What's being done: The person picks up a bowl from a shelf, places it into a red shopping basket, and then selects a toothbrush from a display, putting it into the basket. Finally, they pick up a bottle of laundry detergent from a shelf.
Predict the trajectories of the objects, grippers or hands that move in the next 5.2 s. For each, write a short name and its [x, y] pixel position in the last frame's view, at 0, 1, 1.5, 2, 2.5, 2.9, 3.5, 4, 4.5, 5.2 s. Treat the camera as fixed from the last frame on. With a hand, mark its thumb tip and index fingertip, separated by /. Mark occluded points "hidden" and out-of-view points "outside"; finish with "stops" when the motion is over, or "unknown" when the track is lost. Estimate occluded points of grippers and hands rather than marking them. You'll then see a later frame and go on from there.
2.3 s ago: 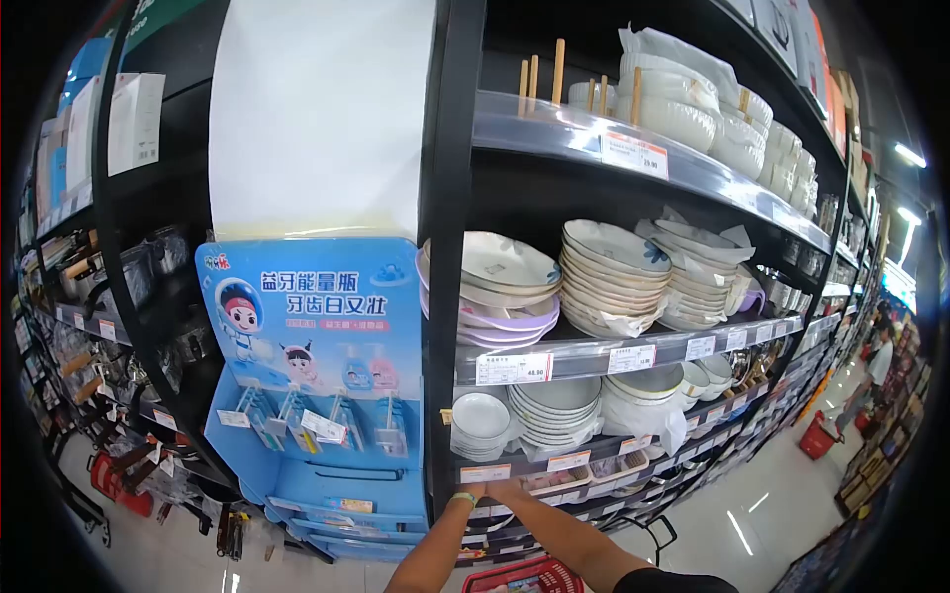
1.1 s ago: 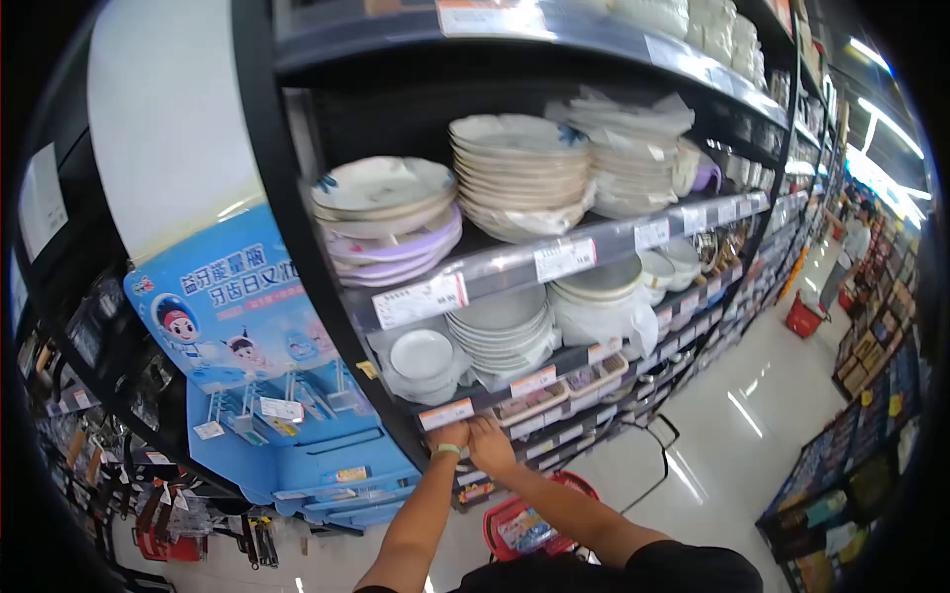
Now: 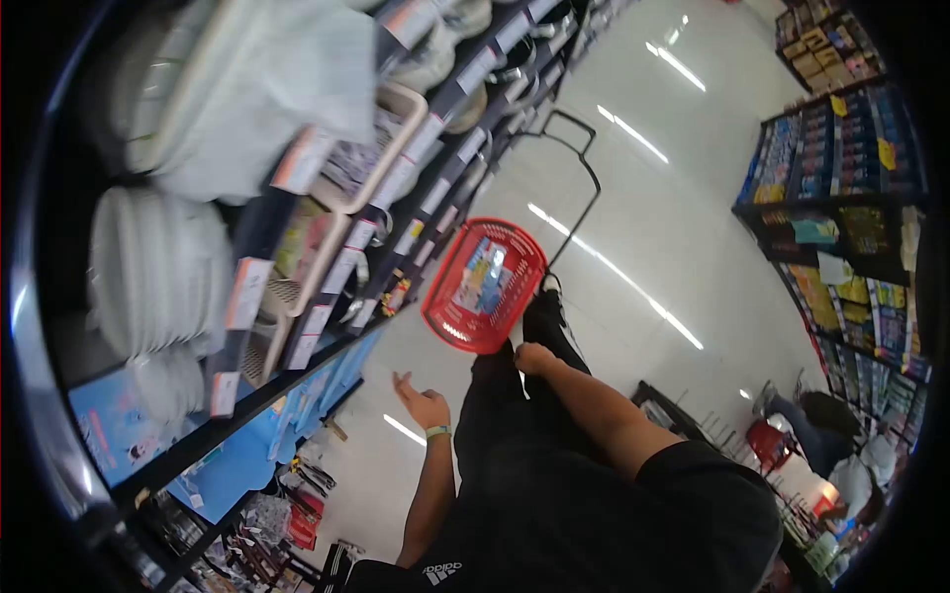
spoon in yellow-green dotted pack: [478, 276] [478, 276] [478, 276] [473, 278] [488, 297] [505, 318] [461, 331] [386, 316] [349, 280] hidden
left hand: [425, 394]/[410, 374] [490, 307]/[490, 309] [488, 280]/[478, 273] [481, 284]/[468, 276] [492, 303]/[486, 298] [521, 320]/[511, 312] [466, 371]/[450, 350] [390, 386]/[368, 369] [348, 381]/[316, 363] [284, 295]/[290, 289]
right hand: [517, 359]/[519, 359] [491, 303]/[489, 300] [493, 282]/[496, 279] [486, 284]/[491, 283] [492, 294]/[495, 298] [516, 313]/[519, 314] [479, 362]/[480, 356] [419, 379]/[420, 372] [323, 369]/[323, 355] [286, 289]/[294, 270]

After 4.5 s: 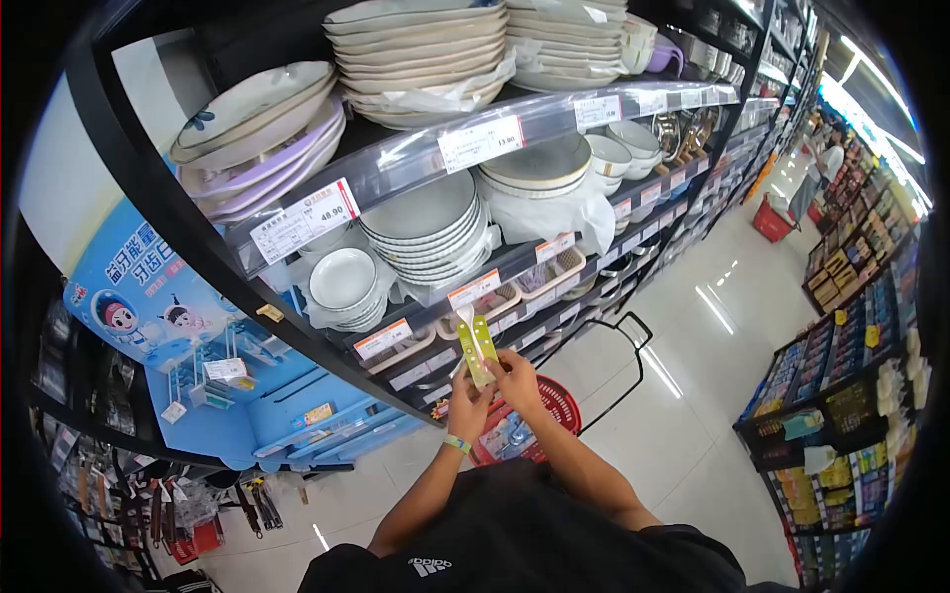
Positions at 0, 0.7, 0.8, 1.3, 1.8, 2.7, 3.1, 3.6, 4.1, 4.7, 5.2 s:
spoon in yellow-green dotted pack: [477, 348] hidden hidden hidden hidden [477, 308] stops
left hand: [489, 387]/[472, 365] [471, 314]/[466, 317] [471, 312]/[467, 315] [470, 314]/[465, 317] [469, 316]/[466, 311] [467, 482]/[469, 480] [530, 459]/[531, 457] [506, 454]/[505, 456] [512, 439]/[510, 434] [506, 436]/[502, 428] [504, 452]/[501, 448]
right hand: [491, 363]/[491, 358] [473, 312]/[480, 307] [473, 312]/[480, 306] [476, 314]/[482, 308] [511, 393]/[508, 380] [589, 470]/[589, 474] [544, 459]/[539, 463] [516, 455]/[509, 459] [505, 446]/[502, 447] [507, 445]/[508, 446] [511, 446]/[513, 450]

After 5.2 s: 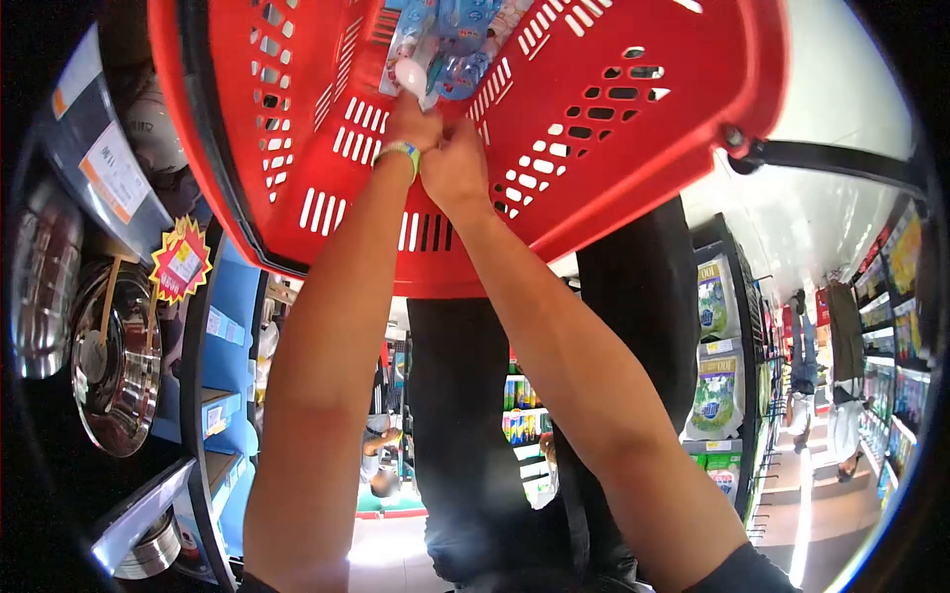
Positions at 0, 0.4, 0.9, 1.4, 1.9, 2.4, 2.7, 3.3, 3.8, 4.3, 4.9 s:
white spoon in clear wrapper: [414, 83] [409, 190] [472, 554] outside outside outside outside hidden hidden hidden hidden
left hand: [430, 111]/[416, 95] [431, 202]/[430, 188] [509, 522]/[517, 509] outside outside outside outside outside [572, 527]/[575, 516] [494, 564]/[490, 556] [498, 528]/[498, 519]
right hand: [428, 137]/[446, 128] [442, 250]/[450, 215] [525, 550]/[524, 531] outside outside outside outside unknown

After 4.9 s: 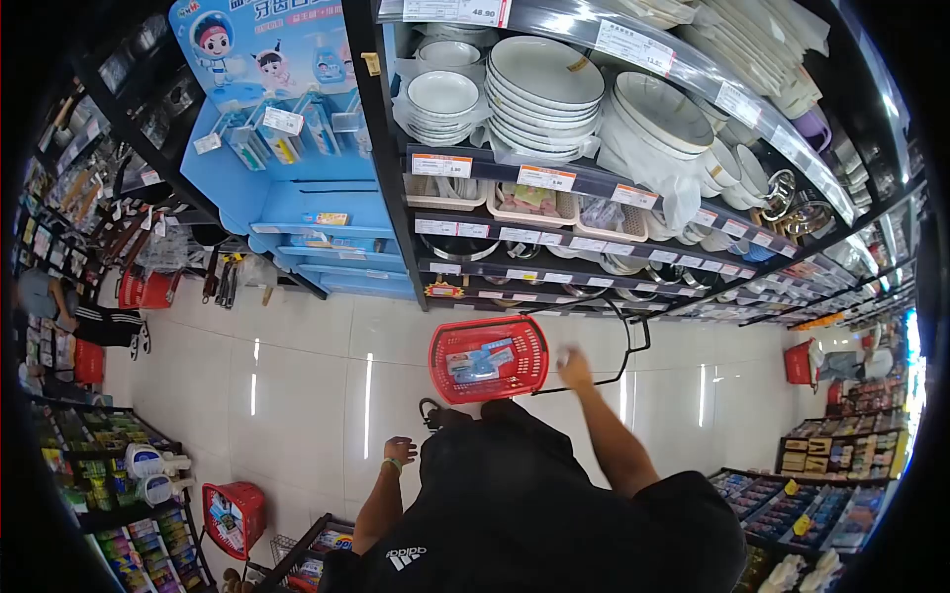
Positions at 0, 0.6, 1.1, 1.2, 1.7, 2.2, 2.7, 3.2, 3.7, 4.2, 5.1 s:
red wheeled shopping basket: [488, 359] [488, 359] [488, 359] [488, 359] [495, 356] [466, 363] [413, 368] [390, 374] [354, 364] [338, 354] [331, 348]
left hand: [411, 439]/[412, 437] [439, 442]/[443, 440] [517, 457]/[516, 456] [532, 461]/[530, 458] [540, 487]/[536, 489] [541, 488]/[539, 489] [514, 514]/[510, 514] [500, 534]/[497, 534] [452, 527]/[454, 523] [411, 497]/[414, 494] [336, 430]/[343, 427]
right hand: [558, 367]/[564, 356] [581, 437]/[582, 441] [637, 382]/[636, 375] [638, 383]/[637, 373] [642, 337]/[649, 332] [620, 367]/[622, 366] [554, 392]/[556, 391] [512, 421]/[516, 420] [482, 421]/[482, 417] [448, 395]/[448, 395] [457, 390]/[457, 385]

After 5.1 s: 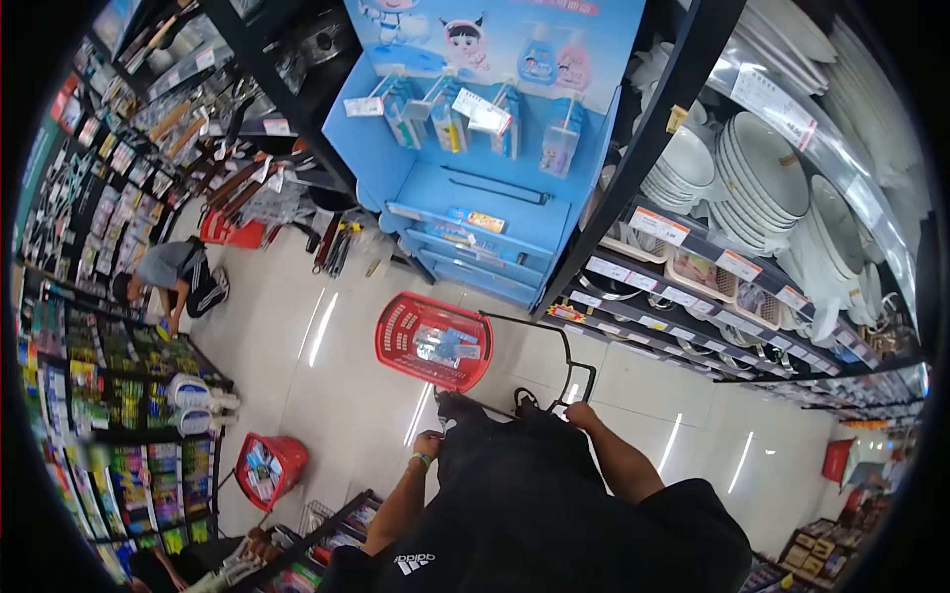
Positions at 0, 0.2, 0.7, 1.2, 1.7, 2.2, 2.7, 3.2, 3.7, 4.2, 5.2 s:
blue children's toothbrush pack: hidden hidden hidden hidden [437, 340] [437, 340] [442, 348] [448, 352] [427, 367] [408, 367] [370, 286]
left hand: [437, 438]/[444, 435] [425, 419]/[432, 416] [409, 406]/[416, 408] [406, 421]/[409, 423] [431, 388]/[434, 391] [451, 350]/[451, 350] [444, 350]/[438, 346] [444, 355]/[440, 356] [409, 371]/[405, 370] [377, 361]/[377, 357] [357, 318]/[360, 303]
right hand: [567, 423]/[567, 418] [549, 424]/[550, 421] [513, 449]/[514, 449] [492, 430]/[494, 430] [446, 380]/[447, 383] [449, 383]/[454, 372] [450, 385]/[452, 369] [450, 385]/[451, 370] [456, 388]/[460, 387] [449, 358]/[445, 369] [350, 342]/[350, 343]

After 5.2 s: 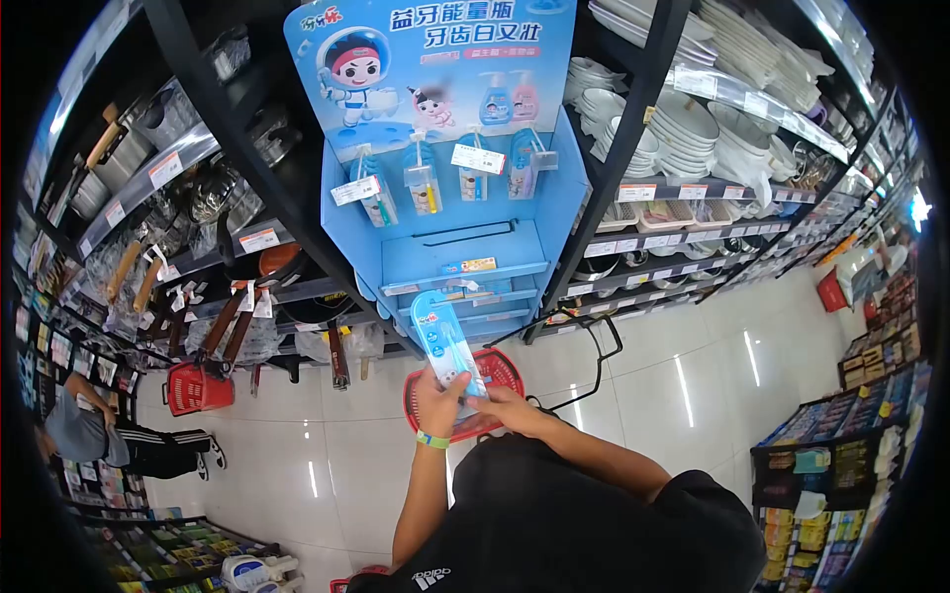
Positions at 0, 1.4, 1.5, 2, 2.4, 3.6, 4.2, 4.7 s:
blue children's toothbrush pack: [448, 348] [511, 238] [516, 217] [522, 181] [527, 172] stops
left hand: [466, 376]/[458, 362] [512, 245]/[510, 241] [517, 224]/[514, 219] [524, 192]/[520, 191] [527, 185]/[523, 183] [477, 414]/[477, 414] [488, 409]/[488, 407] [453, 488]/[455, 487]
right hand: [473, 399]/[465, 405] [558, 302]/[551, 299] [568, 297]/[560, 294] [580, 282]/[572, 281] [577, 280]/[572, 278] [591, 418]/[594, 418] [568, 385]/[566, 387] [546, 421]/[547, 424]

